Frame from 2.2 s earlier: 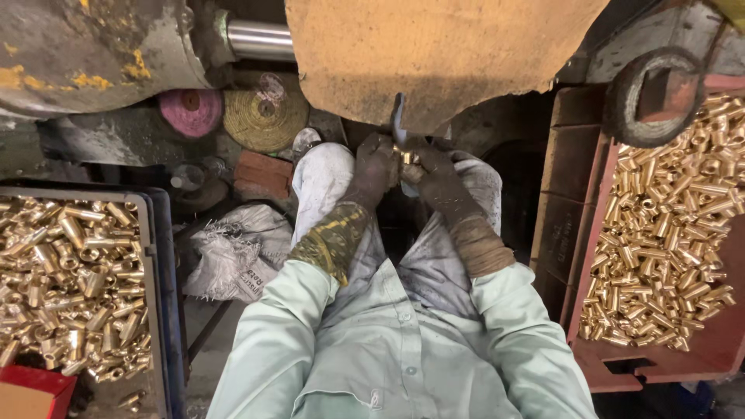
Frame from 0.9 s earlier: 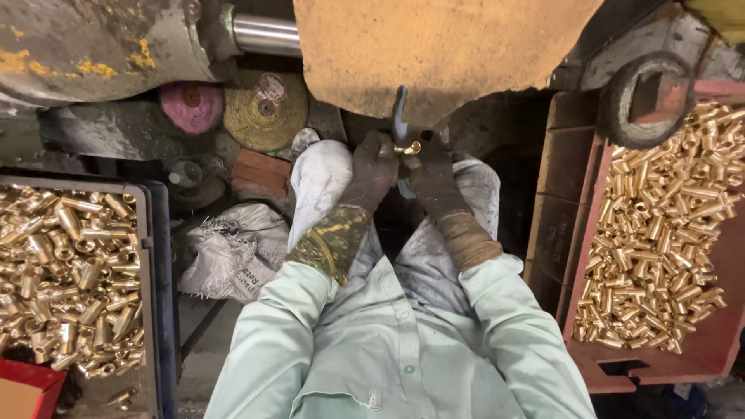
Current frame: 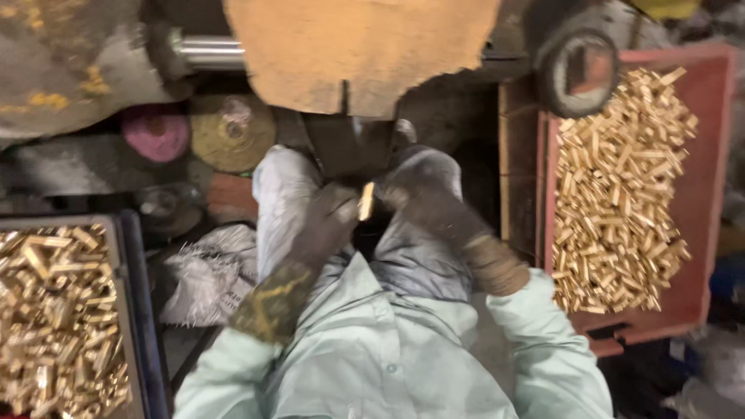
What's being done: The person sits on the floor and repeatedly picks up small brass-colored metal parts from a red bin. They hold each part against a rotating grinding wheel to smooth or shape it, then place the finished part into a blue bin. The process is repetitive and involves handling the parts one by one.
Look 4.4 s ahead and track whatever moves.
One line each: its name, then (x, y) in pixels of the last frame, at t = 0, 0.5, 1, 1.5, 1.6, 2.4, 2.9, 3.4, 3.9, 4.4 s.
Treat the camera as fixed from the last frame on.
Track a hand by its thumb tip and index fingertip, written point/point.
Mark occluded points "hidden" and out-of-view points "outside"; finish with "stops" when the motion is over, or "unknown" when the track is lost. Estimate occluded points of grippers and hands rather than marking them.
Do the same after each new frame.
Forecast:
brass T-shaped fitting: (365, 201) (360, 219) (361, 184) (353, 207) (354, 208) (367, 181) (365, 145) (371, 156) (360, 139) (359, 141)
reddish-brown polishing compound block: (588, 70) (568, 83) (372, 163) (497, 113) (577, 65) (590, 65) stops
left hand: (354, 204)/(355, 204) (347, 218)/(360, 212) (345, 187)/(351, 185) (337, 209)/(346, 195) (338, 211)/(345, 198) (355, 152)/(354, 148) (353, 122)/(354, 114) (361, 134)/(358, 120) (350, 127)/(352, 124) (357, 131)/(357, 122)
right hand: (402, 183)/(404, 173) (540, 90)/(535, 92) (376, 161)/(354, 159) (500, 110)/(507, 113) (545, 88)/(578, 64) (382, 183)/(381, 167) (379, 149)/(380, 149) (383, 173)/(386, 175) (371, 136)/(367, 139) (367, 161)/(369, 154)

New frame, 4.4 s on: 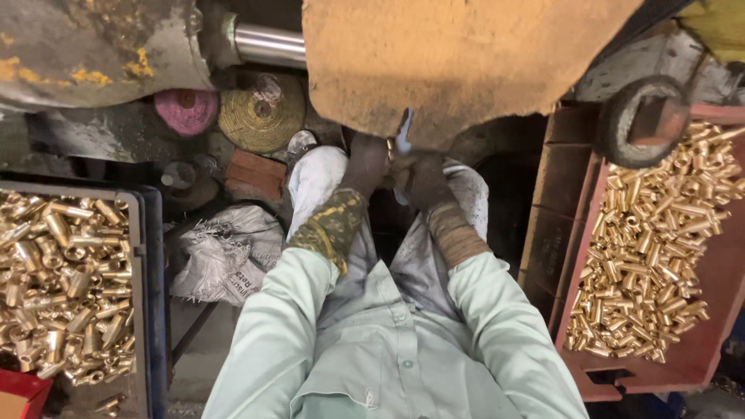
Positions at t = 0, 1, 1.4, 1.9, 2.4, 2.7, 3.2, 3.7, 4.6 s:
brass T-shaped fitting: (390, 149) (397, 153) (396, 150) (409, 162) (399, 234) (398, 163) (394, 150) (402, 158) (412, 209)
left hand: (390, 137)/(390, 127) (386, 134)/(396, 146) (387, 138)/(393, 151) (409, 158)/(402, 148) (391, 221)/(396, 217) (388, 148)/(389, 153) (388, 156)/(392, 149) (392, 140)/(392, 140) (390, 192)/(389, 190)
right hand: (396, 171)/(399, 164) (412, 155)/(407, 151) (411, 161)/(408, 153) (423, 171)/(417, 161) (387, 261)/(395, 209) (386, 181)/(393, 172) (388, 165)/(391, 163) (391, 168)/(395, 160) (418, 209)/(405, 200)

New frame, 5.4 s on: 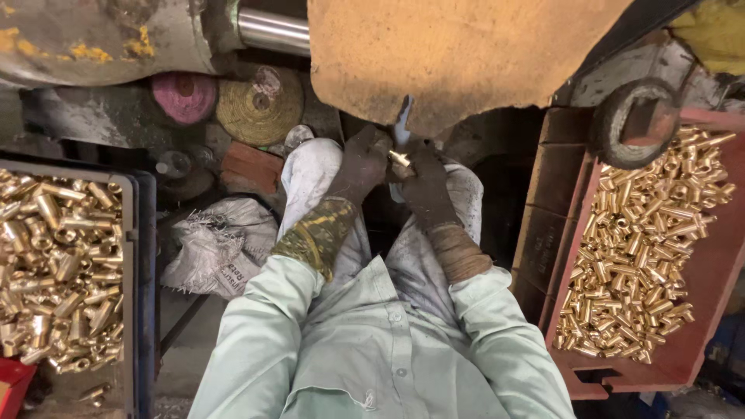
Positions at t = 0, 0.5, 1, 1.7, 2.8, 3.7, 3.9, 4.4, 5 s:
brass T-shaped fitting: (399, 159) (393, 146) (391, 153) (396, 152) (394, 154) (398, 186) (404, 173) (398, 150) (221, 190)
left hand: (385, 139)/(389, 142) (386, 138)/(391, 143) (384, 138)/(391, 142) (385, 133)/(387, 133) (380, 158)/(377, 150) (380, 177)/(385, 172) (391, 157)/(392, 147) (386, 128)/(391, 128) (222, 197)/(211, 189)
right hand: (400, 164)/(406, 148) (398, 153)/(394, 157) (395, 158)/(398, 157) (394, 160)/(402, 150) (396, 158)/(386, 157) (393, 205)/(394, 173) (399, 183)/(414, 144) (384, 165)/(400, 144) (416, 212)/(412, 200)

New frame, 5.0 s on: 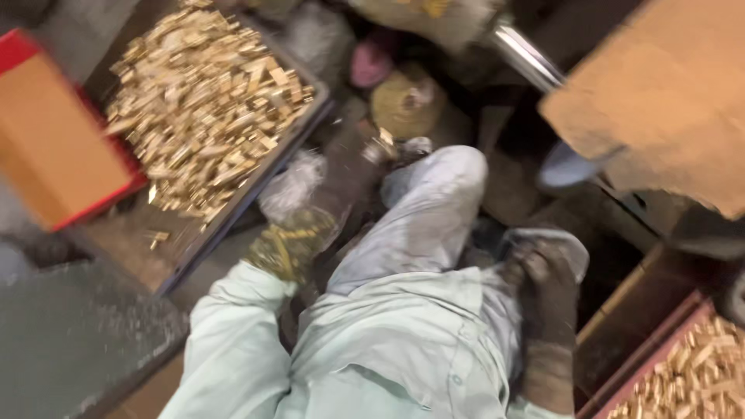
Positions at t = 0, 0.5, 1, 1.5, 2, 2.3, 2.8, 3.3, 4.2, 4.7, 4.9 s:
brass T-shaped fitting: hidden hidden hidden hidden hidden hidden hidden hidden (552, 274) (536, 221) (535, 212)
reddish-brown polishing compound block: outside outside outside (605, 273) (538, 222) (618, 263) outside stops
left hand: (381, 146)/(377, 136) (181, 78)/(169, 74) (307, 134)/(298, 117) (516, 242)/(519, 237) (519, 210)/(517, 219) (530, 242)/(538, 241) (480, 230)/(486, 230) (472, 228)/(478, 226) (519, 228)/(525, 232) (523, 208)/(521, 206) (521, 202)/(517, 201)
right hand: (532, 255)/(531, 244) (563, 269)/(571, 253) outside (584, 279)/(634, 261) (521, 228)/(568, 213) (602, 259)/(649, 254) outside (645, 369)/(703, 390) (544, 282)/(563, 257) (533, 227)/(551, 211) (537, 213)/(556, 199)

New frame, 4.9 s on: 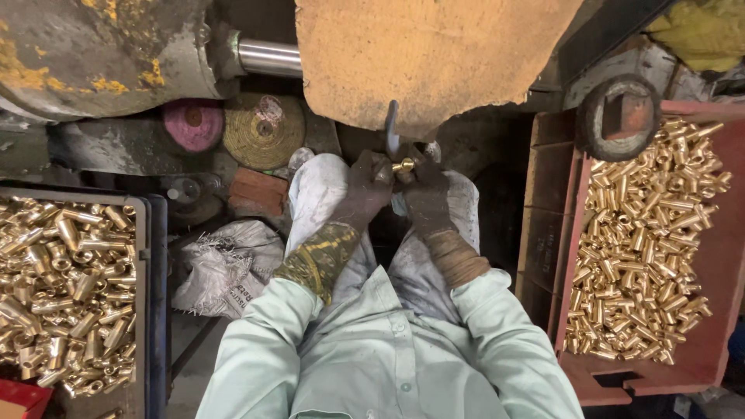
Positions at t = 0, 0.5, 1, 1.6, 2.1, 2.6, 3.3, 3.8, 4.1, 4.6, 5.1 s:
brass T-shaped fitting: (403, 166) (386, 174) (389, 176) (395, 173) (398, 166) (391, 171) (394, 166) (394, 173) (390, 165) (386, 227) (414, 206)
reddish-brown polishing compound block: (626, 114) (626, 114) (626, 114) (626, 114) (626, 114) (626, 114) (626, 114) (626, 114) (626, 114) (634, 109) (439, 184)
left hand: (388, 165)/(386, 164) (374, 152)/(380, 151) (378, 156)/(377, 149) (382, 159)/(386, 161) (383, 158)/(385, 163) (380, 154)/(384, 162) (384, 163)/(384, 165) (383, 157)/(387, 162) (385, 165)/(385, 165) (370, 228)/(377, 224) (396, 209)/(403, 194)
right hand: (401, 169)/(407, 146) (389, 178)/(395, 177) (392, 173)/(396, 171) (398, 172)/(398, 163) (396, 180)/(398, 163) (395, 180)/(401, 178) (397, 179)/(399, 165) (402, 188)/(410, 188) (399, 182)/(403, 181) (605, 112)/(664, 90) (424, 206)/(421, 185)

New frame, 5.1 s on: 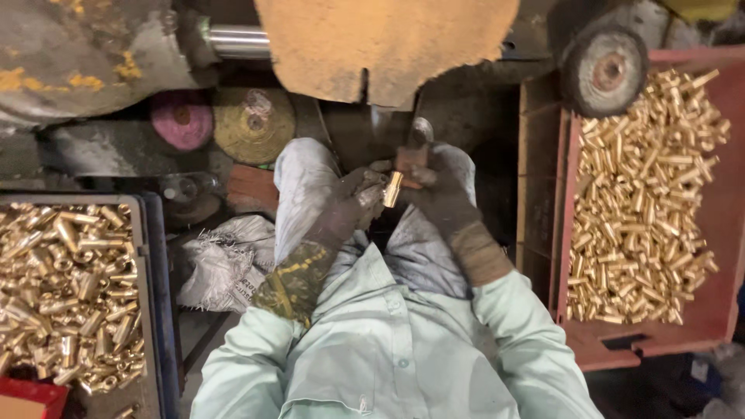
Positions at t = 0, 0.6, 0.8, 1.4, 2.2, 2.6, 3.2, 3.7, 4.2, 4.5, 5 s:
brass T-shaped fitting: (392, 189) (376, 191) (378, 202) (388, 233) (374, 254) (406, 310) (410, 315) (411, 306) (361, 230) (363, 188) (370, 155)
reddish-brown polishing compound block: (411, 162) (499, 126) (607, 76) (602, 89) stops
left hand: (375, 192)/(382, 178) (359, 193)/(367, 191) (359, 199)/(374, 202) (375, 233)/(383, 222) (346, 229)/(370, 228) (352, 245)/(370, 241) (344, 262)/(356, 263) (335, 266)/(357, 265) (351, 193)/(369, 188) (357, 162)/(364, 160) (357, 141)/(361, 137)
right hand: (400, 186)/(396, 166) (486, 122)/(501, 117) (585, 88)/(626, 62) (401, 228)/(391, 205) (388, 261)/(392, 234) (420, 311)/(404, 280) (423, 313)/(410, 276) (422, 305)/(416, 270) (374, 235)/(380, 208) (375, 196)/(375, 176) (384, 163)/(388, 162)

